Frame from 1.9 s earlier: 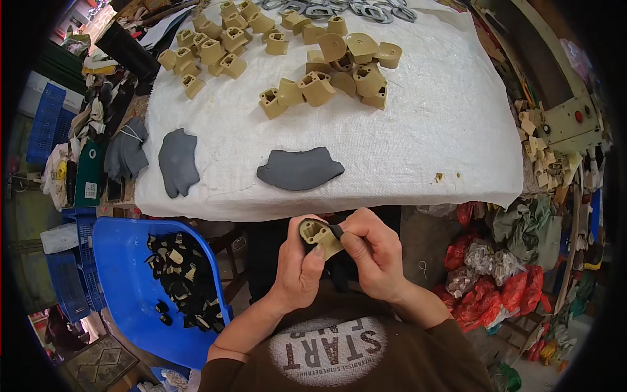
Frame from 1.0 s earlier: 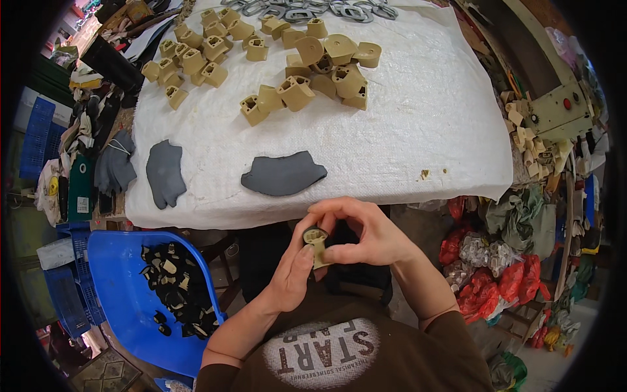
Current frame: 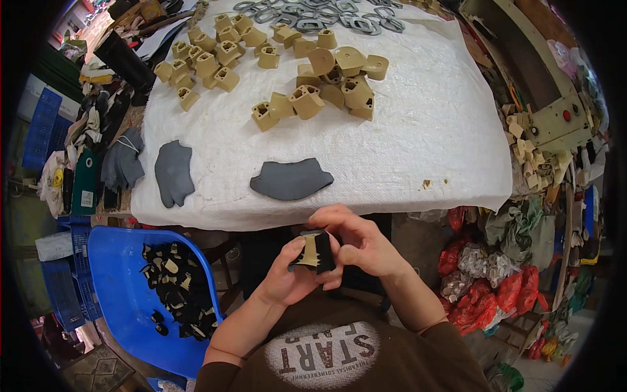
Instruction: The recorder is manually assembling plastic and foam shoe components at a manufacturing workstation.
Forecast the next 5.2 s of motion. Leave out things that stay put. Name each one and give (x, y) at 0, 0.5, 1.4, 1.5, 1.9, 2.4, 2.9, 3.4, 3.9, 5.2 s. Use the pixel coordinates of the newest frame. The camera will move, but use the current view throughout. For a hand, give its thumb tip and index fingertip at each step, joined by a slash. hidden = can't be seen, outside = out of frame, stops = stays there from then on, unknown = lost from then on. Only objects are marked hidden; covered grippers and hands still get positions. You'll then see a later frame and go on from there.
tan plastic heel with black cover: (312, 251) (319, 259) (320, 245) (318, 244) (330, 262) (313, 247) (321, 231) (317, 237) (331, 259) (171, 276)
left hand: (298, 236)/(333, 254) (308, 249)/(339, 261) (313, 247)/(320, 226) (314, 248)/(321, 218) (335, 271)/(334, 230) (304, 235)/(316, 223) (327, 237)/(310, 200) (323, 247)/(319, 211) (325, 266)/(333, 227) (179, 276)/(165, 268)
right hand: (333, 252)/(319, 224) (334, 240)/(316, 226) (324, 252)/(308, 229) (327, 241)/(308, 227) (320, 244)/(326, 251) (322, 242)/(299, 226) (314, 247)/(318, 203) (332, 242)/(319, 205) (329, 234)/(318, 241) (313, 194)/(310, 180)

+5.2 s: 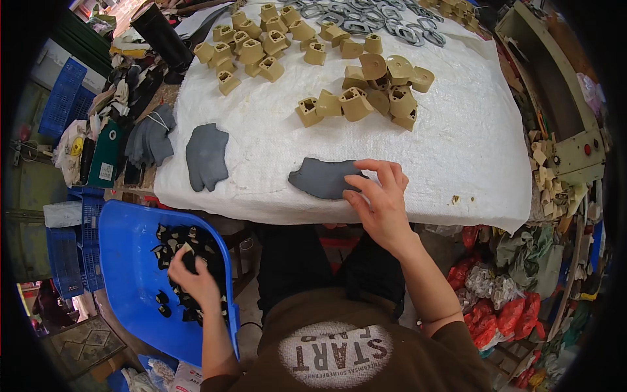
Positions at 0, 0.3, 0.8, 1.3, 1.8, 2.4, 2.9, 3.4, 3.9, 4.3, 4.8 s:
tan plastic heel block: (356, 104) (356, 104) (356, 104) (356, 104) (352, 106) (402, 145) (402, 169) (372, 240) (363, 242) (362, 234) (361, 229)
gray and black foam heel cover: (326, 178) (326, 178) (327, 172) (318, 194) (308, 181) (297, 192) (329, 199) (331, 214) (332, 224) (339, 223) (357, 211)
left hand: (197, 260)/(183, 250) (189, 257)/(172, 247) (327, 205)/(336, 192) (336, 203)/(339, 179) (312, 188)/(315, 168) (300, 197)/(312, 188) (316, 201)/(338, 194) (323, 219)/(341, 195) (332, 233)/(354, 205) (322, 232)/(343, 204) (360, 242)/(351, 202)
right hand: (351, 195)/(350, 181) (343, 188)/(344, 174) (349, 164)/(350, 163) (351, 196)/(353, 191) (370, 128)/(358, 94) (407, 156)/(398, 136) (404, 178)/(406, 148) (363, 260)/(387, 218) (355, 259)/(377, 226) (360, 247)/(374, 219) (367, 241)/(367, 222)

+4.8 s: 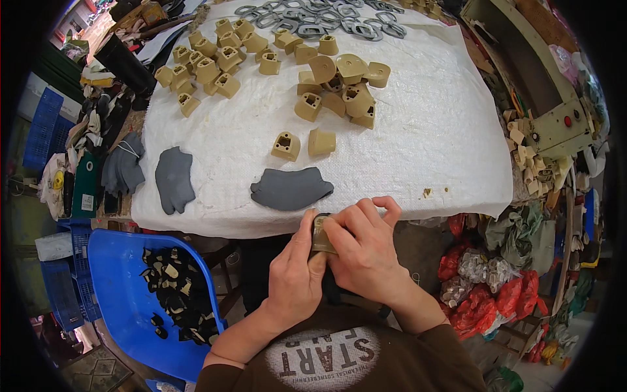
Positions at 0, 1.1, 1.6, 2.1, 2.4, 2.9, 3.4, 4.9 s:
tan plastic heel block: (322, 236) (333, 245) (330, 256) (301, 237) (305, 246) (305, 243) (310, 248) (327, 253)
gray and black foam heel cover: (320, 218) (349, 245) (346, 254) (314, 225) (319, 231) (319, 240) (315, 241) (314, 244)
left hand: (323, 250)/(310, 211) (316, 265)/(318, 252) (344, 275)/(326, 269) (303, 246)/(304, 225) (310, 257)/(302, 209) (317, 250)/(306, 231) (303, 250)/(308, 218) (306, 253)/(322, 216)
right hand: (333, 247)/(328, 229) (330, 261)/(333, 231) (333, 270)/(328, 243) (331, 304)/(321, 256) (332, 244)/(335, 217) (323, 250)/(319, 235) (346, 259)/(337, 227) (324, 266)/(316, 229)

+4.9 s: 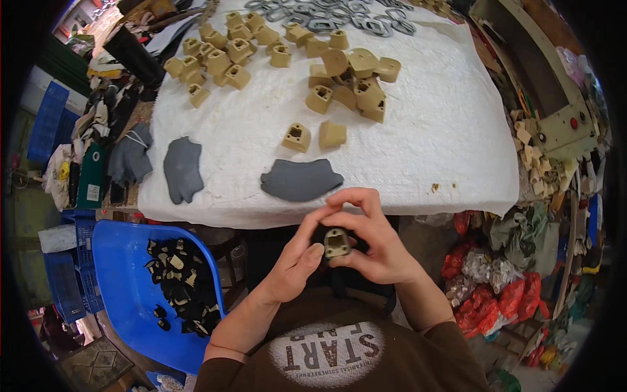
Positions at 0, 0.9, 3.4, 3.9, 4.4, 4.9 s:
tan plastic heel block: (337, 244) (346, 259) (330, 241) (263, 243) (175, 264) hidden
gray and black foam heel cover: (324, 235) (334, 258) (333, 222) (258, 230) (173, 270) hidden
gray and black foam heel cover: (301, 180) (301, 180) (301, 180) (301, 180) (301, 180) (327, 153)
left hand: (317, 243)/(333, 208) (347, 277)/(355, 232) (319, 224)/(332, 215) (248, 237)/(258, 222) (180, 265)/(169, 257) (306, 211)/(310, 193)
right hand: (334, 258)/(327, 220) (332, 237)/(335, 256) (350, 226)/(319, 229) (325, 220)/(322, 202) (314, 191)/(316, 178) (346, 159)/(345, 161)

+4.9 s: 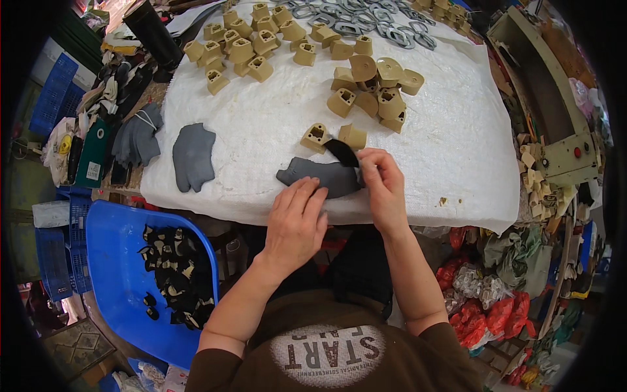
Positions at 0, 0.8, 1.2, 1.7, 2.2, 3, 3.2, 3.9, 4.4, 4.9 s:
tan plastic heel block: (353, 137) (350, 139) (384, 167) (347, 249) (345, 248) (344, 231) (353, 233) (357, 240) (350, 250) (315, 231)
gray and black foam heel cover: (344, 155) (284, 190) (302, 204) (315, 224) (311, 232) (340, 213) (339, 228) (343, 239) (335, 244) (329, 219)
left hand: (317, 211)/(322, 193) (284, 199)/(300, 177) (289, 208)/(310, 186) (312, 233)/(336, 207) (312, 246)/(329, 213) (332, 247)/(331, 212) (331, 248)/(331, 211) (337, 248)/(338, 221) (357, 272)/(343, 259) (320, 238)/(322, 216)
right hand: (362, 163)/(360, 165) (349, 141)/(368, 136) (382, 177)/(387, 151) (339, 278)/(361, 229) (335, 269)/(359, 226) (340, 251)/(350, 223) (343, 253)/(360, 218) (345, 265)/(357, 227) (343, 274)/(352, 234) (348, 297)/(354, 233)

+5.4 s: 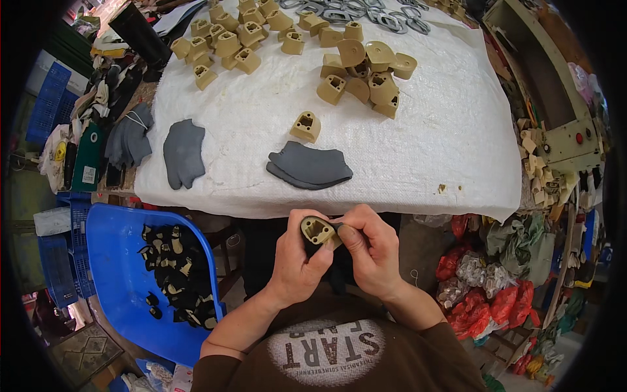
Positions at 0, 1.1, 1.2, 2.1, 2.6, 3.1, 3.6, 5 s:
tan plastic heel block: (319, 233) (328, 233) (327, 230) (345, 242) (328, 238) (341, 250) (326, 232) (347, 250)
gray and black foam heel cover: (336, 227) (329, 220) (327, 213) (332, 232) (319, 232) (330, 247) (320, 217) (340, 235)
left hand: (331, 243)/(319, 221) (327, 236)/(336, 199) (321, 227)/(338, 199) (330, 237)/(343, 207) (325, 238)/(332, 214) (347, 266)/(348, 214) (315, 228)/(329, 206) (336, 250)/(347, 212)
right hand: (339, 229)/(337, 226) (337, 256)/(321, 204) (335, 243)/(326, 198) (333, 270)/(326, 219) (333, 250)/(312, 219) (331, 222)/(332, 237) (341, 225)/(313, 212) (352, 214)/(337, 220)

